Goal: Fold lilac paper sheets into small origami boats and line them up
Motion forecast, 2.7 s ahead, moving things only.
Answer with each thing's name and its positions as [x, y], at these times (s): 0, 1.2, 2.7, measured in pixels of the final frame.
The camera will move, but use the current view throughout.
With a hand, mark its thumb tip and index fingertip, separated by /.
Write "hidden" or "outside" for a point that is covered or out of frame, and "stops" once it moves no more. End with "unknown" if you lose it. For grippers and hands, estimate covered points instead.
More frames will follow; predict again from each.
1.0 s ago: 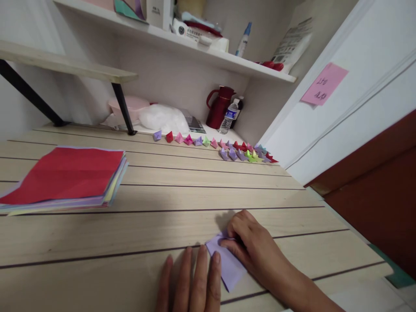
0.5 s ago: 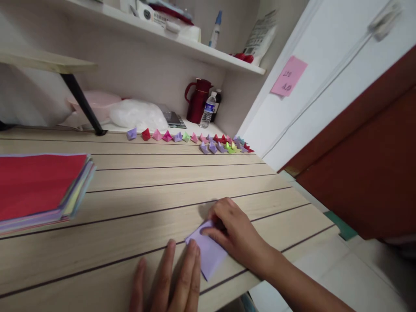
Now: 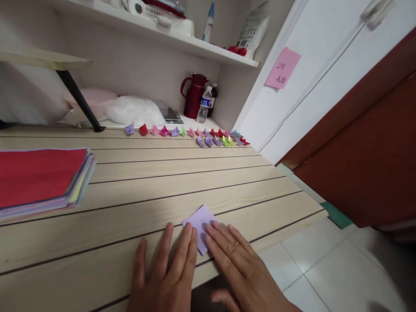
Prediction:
right hand: [209, 304]/[204, 241] [231, 263]/[212, 250] outside/[206, 243]

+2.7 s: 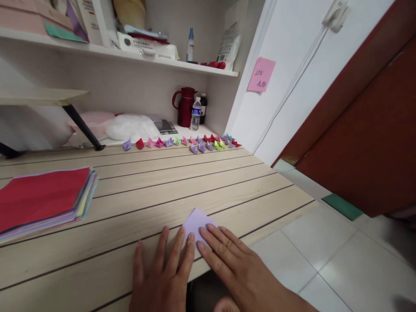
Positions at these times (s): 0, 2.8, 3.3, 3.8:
lilac folded paper sheet: [197, 227] [192, 246] [192, 250] [186, 244]
right hand: outside/[200, 242] [229, 237]/[208, 238] [220, 277]/[200, 244] [208, 242]/[214, 238]

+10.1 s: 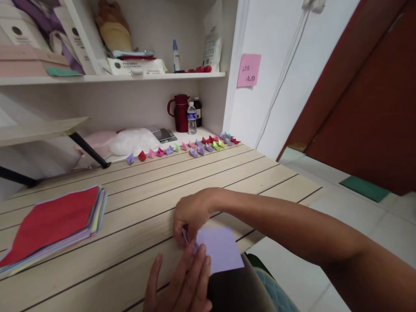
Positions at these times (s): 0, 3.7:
lilac folded paper sheet: [216, 250] [200, 248]
right hand: [191, 244]/[189, 250] [205, 245]/[212, 235]

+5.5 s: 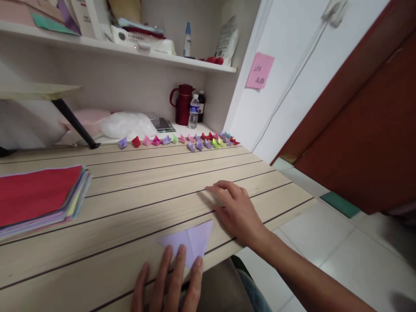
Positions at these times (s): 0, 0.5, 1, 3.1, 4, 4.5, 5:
lilac folded paper sheet: hidden [189, 241] [191, 241] [192, 239] [199, 238] [167, 165] [174, 176]
right hand: [219, 207]/[208, 191] [222, 266]/[210, 232] [214, 281]/[202, 250] [212, 247]/[203, 214] [205, 232]/[212, 214] [170, 159]/[182, 164] [171, 177]/[181, 178]

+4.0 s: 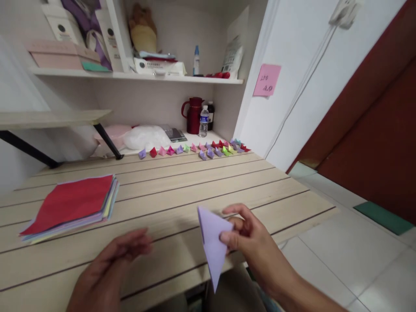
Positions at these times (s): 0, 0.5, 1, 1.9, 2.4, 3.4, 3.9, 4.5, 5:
lilac folded paper sheet: [213, 241] [182, 174] [188, 183] [186, 179] [189, 178] [185, 174] [189, 176] [190, 183] [194, 186]
left hand: [137, 249]/[138, 236] [176, 168]/[182, 174] [185, 181]/[181, 189] [182, 178]/[181, 185] [176, 173]/[180, 178] unknown
right hand: [219, 235]/[225, 219] [185, 169]/[195, 172] [186, 185]/[195, 185] [195, 162]/[190, 168] [189, 170]/[194, 180] [196, 166]/[189, 159] [194, 169]/[191, 161] [187, 185]/[187, 169] [184, 186]/[191, 179]

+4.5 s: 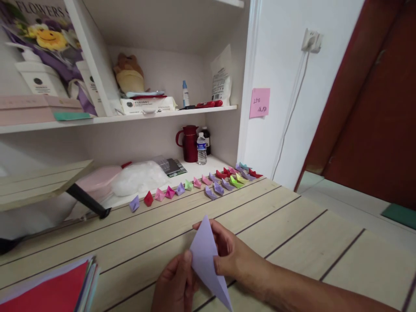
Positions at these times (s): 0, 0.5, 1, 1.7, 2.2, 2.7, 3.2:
lilac folded paper sheet: [207, 260] [214, 268] [218, 273] [213, 280] outside outside outside
left hand: [191, 253]/[188, 283] [197, 255]/[197, 282] [197, 254]/[204, 285] [202, 260]/[200, 288] outside outside outside
right hand: [205, 274]/[198, 232] [200, 277]/[207, 252] [198, 267]/[209, 257] [208, 276]/[211, 271] outside outside outside

